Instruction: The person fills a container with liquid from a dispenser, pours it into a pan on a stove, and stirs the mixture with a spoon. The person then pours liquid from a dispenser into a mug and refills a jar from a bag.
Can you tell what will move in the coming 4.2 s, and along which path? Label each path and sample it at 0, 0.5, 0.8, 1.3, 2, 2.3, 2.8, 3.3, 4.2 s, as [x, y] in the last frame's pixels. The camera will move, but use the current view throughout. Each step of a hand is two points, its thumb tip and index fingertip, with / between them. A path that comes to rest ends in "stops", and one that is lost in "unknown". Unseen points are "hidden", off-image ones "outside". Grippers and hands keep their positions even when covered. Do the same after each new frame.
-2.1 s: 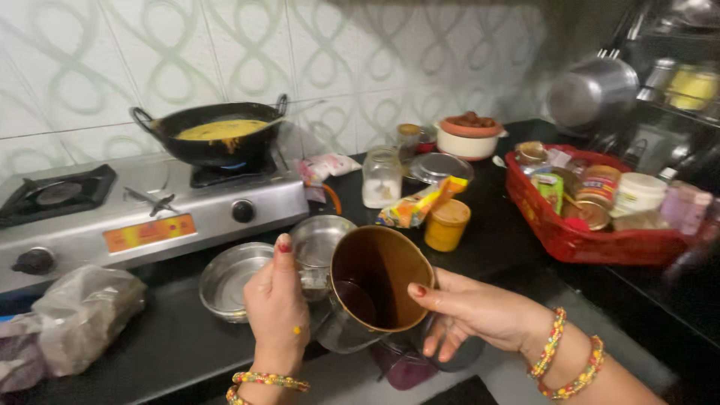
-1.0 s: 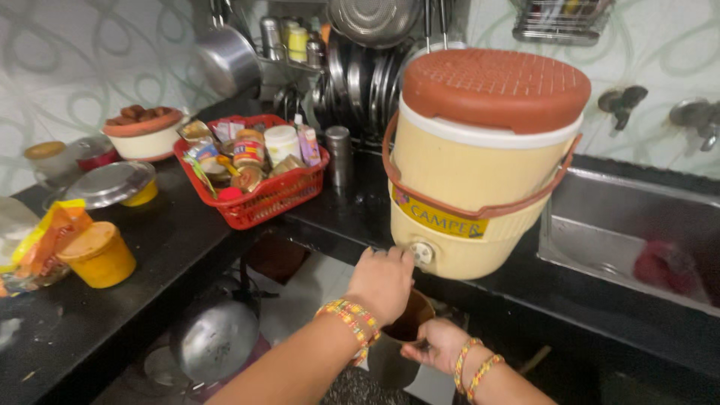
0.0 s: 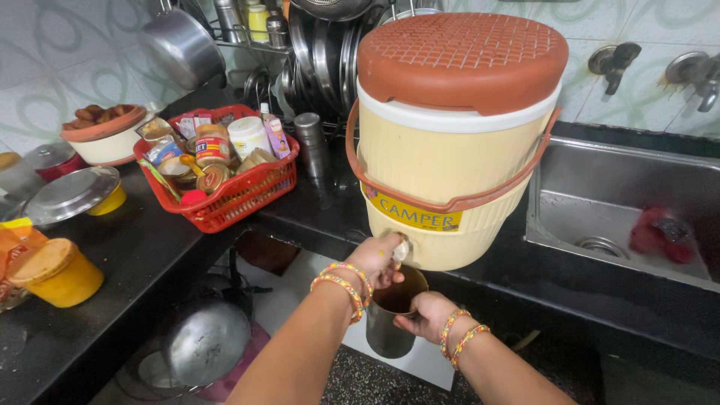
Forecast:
white dispenser tap knob: [401, 250] [396, 238] [398, 241] [397, 244] [397, 242] [396, 242] [396, 239] stops
left hand: [405, 240]/[404, 256] [393, 253]/[386, 243] [405, 252]/[386, 249] [407, 248]/[387, 255] [406, 247]/[386, 255] [406, 247]/[387, 255] [404, 244]/[385, 253] stops

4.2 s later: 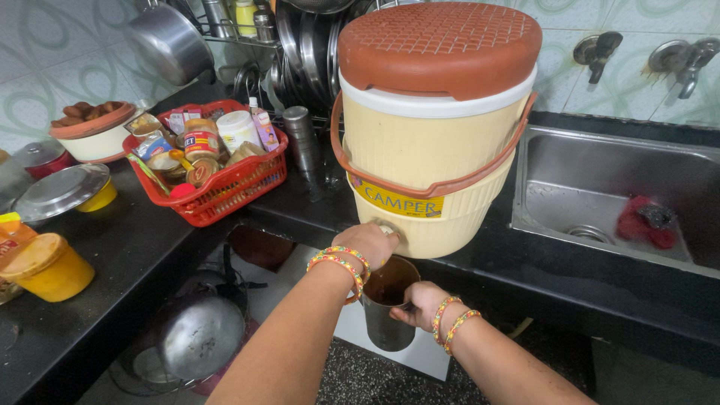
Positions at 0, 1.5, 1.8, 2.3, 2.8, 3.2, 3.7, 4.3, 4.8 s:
right hand: [403, 298]/[395, 298] [399, 299]/[391, 301] [398, 299]/[390, 299] [401, 298]/[393, 299] [402, 302]/[394, 282] [401, 301]/[392, 282] [402, 303]/[393, 286] [403, 305]/[394, 293] [404, 303]/[396, 294]

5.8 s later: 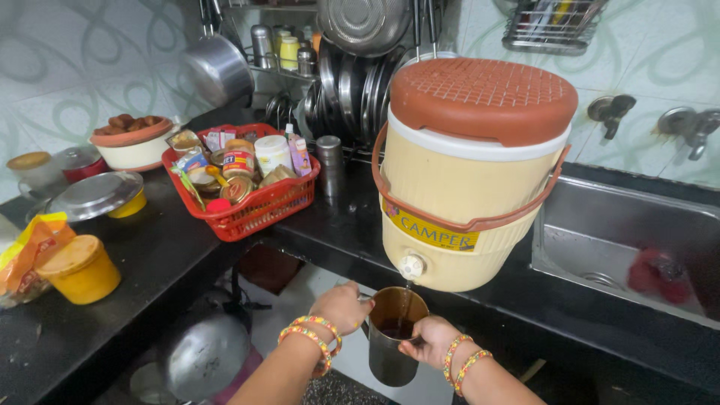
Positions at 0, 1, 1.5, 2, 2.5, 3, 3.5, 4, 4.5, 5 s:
left hand: [371, 303]/[353, 297] [361, 305]/[350, 301] [360, 304]/[349, 303] [366, 304]/[355, 303] [369, 304]/[363, 303] [370, 300]/[369, 302] [370, 302]/[368, 303] [370, 303]/[367, 304] [367, 302]/[364, 303] [350, 280]/[336, 277]

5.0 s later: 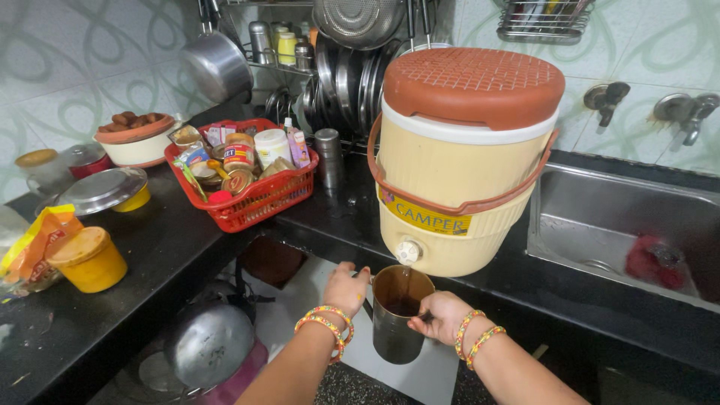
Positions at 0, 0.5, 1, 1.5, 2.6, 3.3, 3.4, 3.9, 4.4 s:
steel jug with handle: [401, 314] [404, 318] [405, 322] [407, 328] [391, 344] [280, 352] [244, 355] outside outside
left hand: [365, 267]/[351, 265] [410, 246]/[403, 273] [415, 242]/[415, 264] [406, 263]/[401, 256] [424, 267]/[411, 260] [179, 323]/[179, 333] [123, 354]/[137, 370] outside outside
right hand: [421, 310]/[415, 310] [422, 311]/[416, 305] [423, 315]/[415, 310] [420, 316]/[415, 311] [404, 319]/[395, 316] [297, 323]/[284, 303] [262, 324]/[248, 302] [53, 349]/[49, 324] outside

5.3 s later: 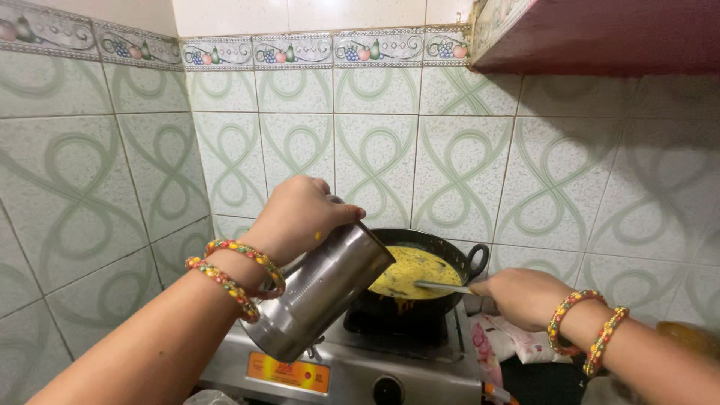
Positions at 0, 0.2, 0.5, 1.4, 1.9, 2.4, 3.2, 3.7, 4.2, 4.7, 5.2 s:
steel jug with handle: [321, 290] [319, 265] [333, 255] [315, 221] [332, 207] [321, 238] outside outside outside outside outside
long steel slotted spoon: [456, 288] [469, 277] [497, 268] [484, 264] [485, 261] [466, 246] [430, 242] [420, 257] [472, 253] [424, 252] [452, 248]
left hand: [360, 213]/[326, 215] [368, 205]/[338, 203] [380, 204]/[356, 198] [380, 222]/[377, 215] [396, 222]/[395, 222] [341, 176]/[315, 179] [192, 322]/[187, 348] [163, 398]/outside [178, 399]/outside [213, 356]/[189, 351] [275, 333]/[257, 326]
right hand: [502, 303]/[471, 295] [524, 288]/[491, 279] [550, 274]/[531, 264] [533, 267]/[513, 255] [530, 264]/[511, 254] [530, 234]/[511, 238] [464, 244]/[461, 245] [476, 250]/[461, 249] [530, 240]/[505, 240] [473, 255]/[463, 251] [502, 252]/[496, 251]

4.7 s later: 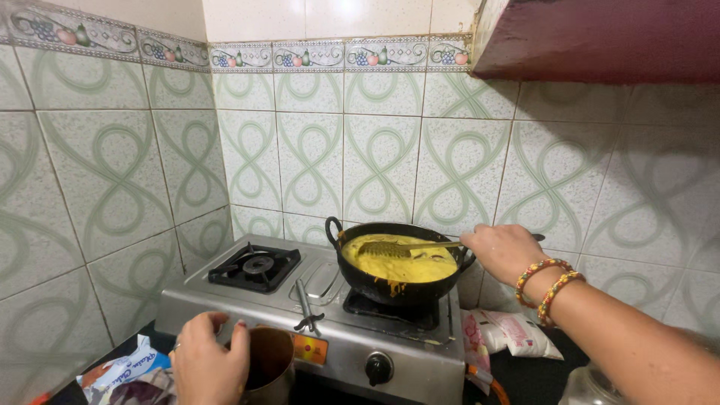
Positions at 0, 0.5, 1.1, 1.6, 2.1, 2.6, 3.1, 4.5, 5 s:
long steel slotted spoon: [436, 245] [463, 243] [466, 280] [463, 266] [464, 241] [468, 264] [468, 271] [489, 254] [489, 254]
left hand: [240, 325]/[220, 319] [295, 308]/[280, 301] [313, 311]/[300, 306] [316, 314]/[305, 309] [317, 312]/[306, 308] [321, 312]/[311, 307] [348, 324]/[337, 316] outside outside
right hand: [481, 247]/[473, 244] [511, 246]/[506, 246] [500, 288]/[492, 287] [516, 290]/[509, 283] [528, 262]/[517, 254] [516, 281]/[500, 269] [521, 289]/[510, 279] outside outside/[551, 401]

